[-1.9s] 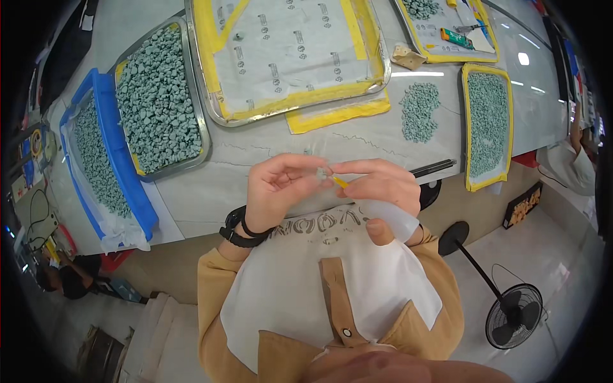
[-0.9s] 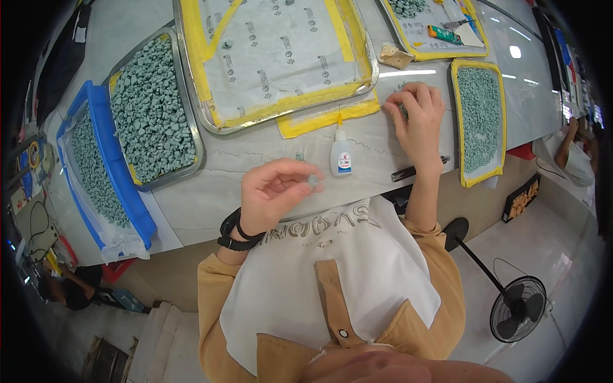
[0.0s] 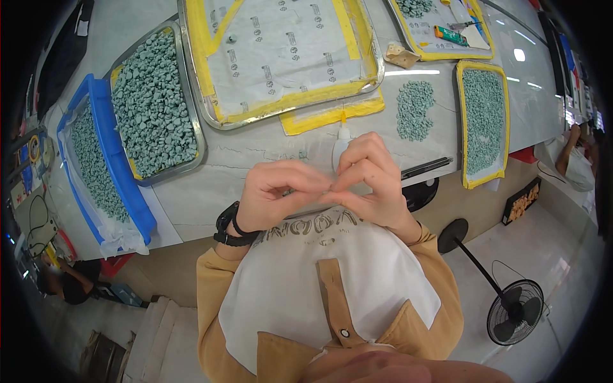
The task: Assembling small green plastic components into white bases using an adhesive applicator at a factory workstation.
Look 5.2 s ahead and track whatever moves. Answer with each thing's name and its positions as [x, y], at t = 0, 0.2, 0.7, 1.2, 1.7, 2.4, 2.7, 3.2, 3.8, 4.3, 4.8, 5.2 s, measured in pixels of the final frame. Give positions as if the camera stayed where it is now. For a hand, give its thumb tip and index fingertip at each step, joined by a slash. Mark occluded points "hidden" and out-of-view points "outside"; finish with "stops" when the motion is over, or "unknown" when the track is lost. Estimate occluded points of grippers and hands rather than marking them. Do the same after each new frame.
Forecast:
glue bottle with yellow nozzle: [342, 146] [342, 146] [342, 146] [342, 146] [342, 146] [394, 211] [387, 223] [386, 226] [383, 215] [382, 214] [381, 206] [351, 155]
small green stone piece: hidden hidden [321, 181] [319, 174] [302, 131] [279, 76] stops
small green stone piece: hidden hidden hidden hidden hidden [319, 177] [310, 158] [303, 155] [319, 169] [319, 172] [315, 167] [301, 166]
left hand: [312, 193]/[319, 186] [311, 198]/[319, 194] [310, 188]/[317, 175] [311, 176]/[318, 165] [299, 165]/[309, 150] [315, 185]/[327, 170] [306, 169]/[319, 153] [298, 166]/[308, 141] [307, 174]/[319, 154] [306, 175]/[318, 156] [303, 171]/[316, 153] [291, 172]/[303, 151]
right hand: [323, 199]/[338, 186] [323, 205]/[340, 188] [333, 183]/[336, 177] [331, 177]/[329, 173] [358, 182]/[354, 131] [353, 217]/[375, 176] [353, 235]/[363, 182] [361, 258]/[352, 191] [368, 255]/[338, 190] [356, 237]/[338, 189] [350, 217]/[352, 181] [374, 140]/[367, 124]

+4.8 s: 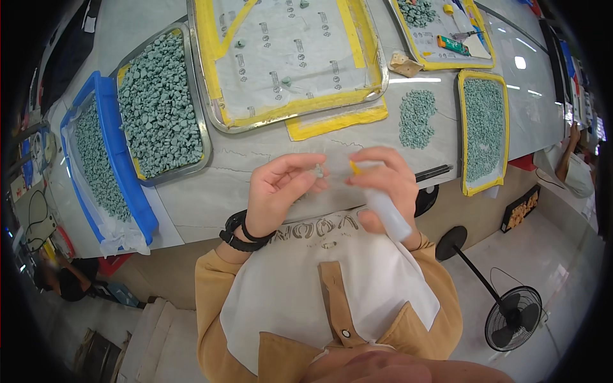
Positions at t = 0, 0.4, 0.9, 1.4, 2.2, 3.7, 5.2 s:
glue bottle with yellow nozzle: [383, 210] [355, 161] stops
small green stone piece: [318, 172] [305, 172] [312, 171] [333, 188] [331, 186] [325, 182] [220, 38]
left hand: [307, 176]/[319, 159] [295, 177]/[307, 157] [301, 177]/[313, 158] [321, 190]/[337, 176] [320, 191]/[332, 175] [312, 187]/[323, 172] [297, 166]/[302, 157]
right hand: [353, 221]/[355, 186] [375, 146]/[369, 131] [404, 126]/[406, 125] [352, 194]/[351, 186] [346, 192]/[347, 185] [337, 187]/[340, 179] [355, 185]/[354, 144]

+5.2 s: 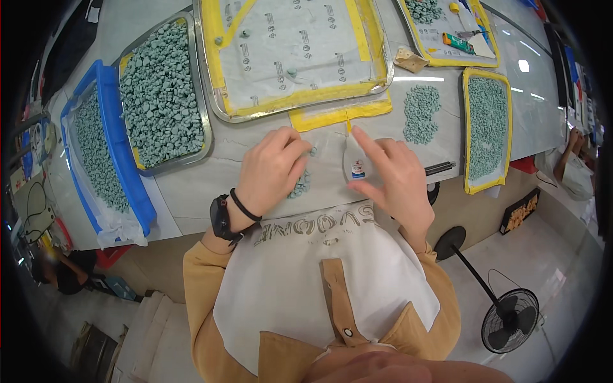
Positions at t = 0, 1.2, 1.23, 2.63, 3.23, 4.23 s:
glue bottle with yellow nozzle: [355, 159] [394, 223] [393, 221] [396, 220] [343, 154] [343, 154]
small green stone piece: [312, 150] [328, 176] [328, 175] [328, 180] [319, 177] [342, 197]
left hand: [301, 156]/[306, 148] [315, 184]/[319, 169] [315, 184]/[319, 169] [316, 186]/[319, 170] [310, 183]/[313, 167] [334, 201]/[346, 169]
right hand: [358, 178]/[359, 136] [379, 243]/[355, 196] [377, 241]/[355, 195] [368, 236]/[357, 198] [373, 144]/[365, 131] [360, 175]/[359, 166]

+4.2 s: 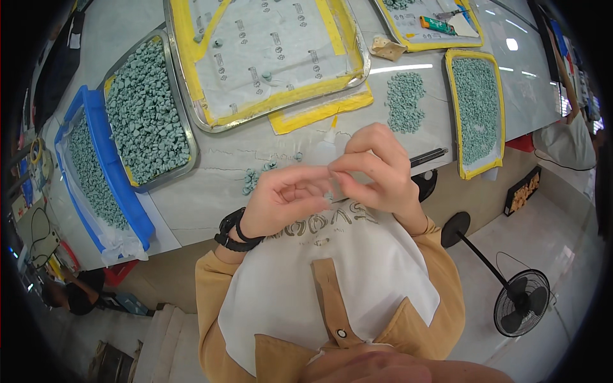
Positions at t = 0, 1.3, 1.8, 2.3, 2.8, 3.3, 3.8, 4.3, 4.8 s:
small green stone piece: [329, 196] [321, 181] [316, 180] [315, 179] [316, 183] [315, 185] [323, 181] [319, 179] [273, 137]
left hand: [320, 201]/[330, 168] [308, 187]/[320, 165] [308, 187]/[315, 170] [308, 186]/[314, 170] [306, 192]/[313, 176] [306, 192]/[315, 175] [305, 191]/[317, 179] [303, 187]/[315, 174] [274, 144]/[273, 117]
right hand: [344, 172]/[340, 164] [338, 175]/[331, 168] [333, 181]/[325, 176] [331, 184]/[323, 176] [325, 186]/[326, 178] [332, 186]/[325, 181] [332, 193]/[327, 186] [330, 185]/[331, 181] [325, 168]/[324, 148]

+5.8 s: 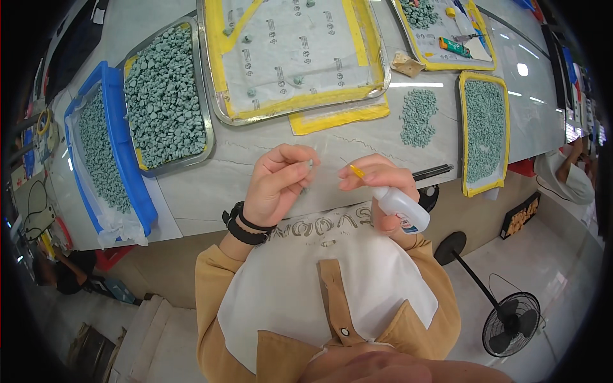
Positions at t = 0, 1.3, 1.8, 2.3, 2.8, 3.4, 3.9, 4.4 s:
glue bottle with yellow nozzle: [397, 204] [385, 217] [393, 223] [392, 214] [391, 211] [390, 207] [351, 157] [351, 157]
small green stone piece: [310, 164] [323, 172] [327, 174] [334, 178] [333, 175] [329, 174] [305, 163] [322, 173]
left hand: [298, 170]/[304, 155] [311, 178]/[325, 160] [317, 184]/[323, 163] [325, 187]/[330, 167] [323, 184]/[327, 165] [319, 182]/[325, 163] [296, 169]/[299, 151] [313, 179]/[320, 156]
right hand: [392, 239]/[366, 178] [382, 256]/[353, 188] [390, 253]/[354, 198] [387, 229]/[354, 192] [376, 224]/[352, 190] [377, 217]/[353, 189] [358, 149]/[347, 132] [388, 141]/[390, 134]

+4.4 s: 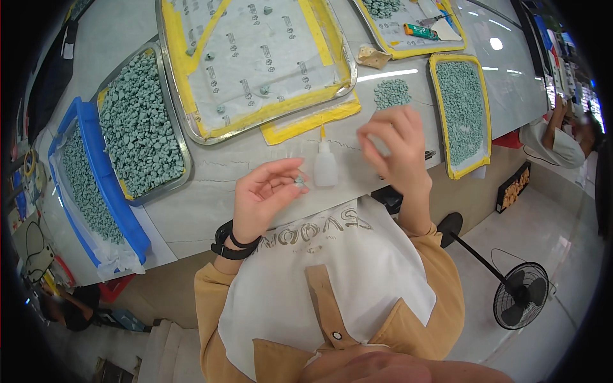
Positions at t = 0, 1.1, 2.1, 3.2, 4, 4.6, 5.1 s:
glue bottle with yellow nozzle: [325, 165] [325, 165] [325, 165] [325, 165] [325, 165] [341, 187] [377, 226]
small green stone piece: [300, 180] [314, 197] [300, 179] [302, 176] [254, 113] hidden hidden
left hand: [292, 188]/[296, 163] [303, 202]/[316, 178] [292, 188]/[294, 174] [294, 187]/[297, 171] [264, 148]/[257, 114] [288, 188]/[298, 170] [293, 202]/[300, 185]
right hand: [363, 138]/[364, 131] [318, 178]/[319, 171] [309, 182]/[312, 174] [319, 181]/[313, 173] [308, 162]/[306, 136] [323, 204]/[326, 169] [381, 263]/[341, 204]

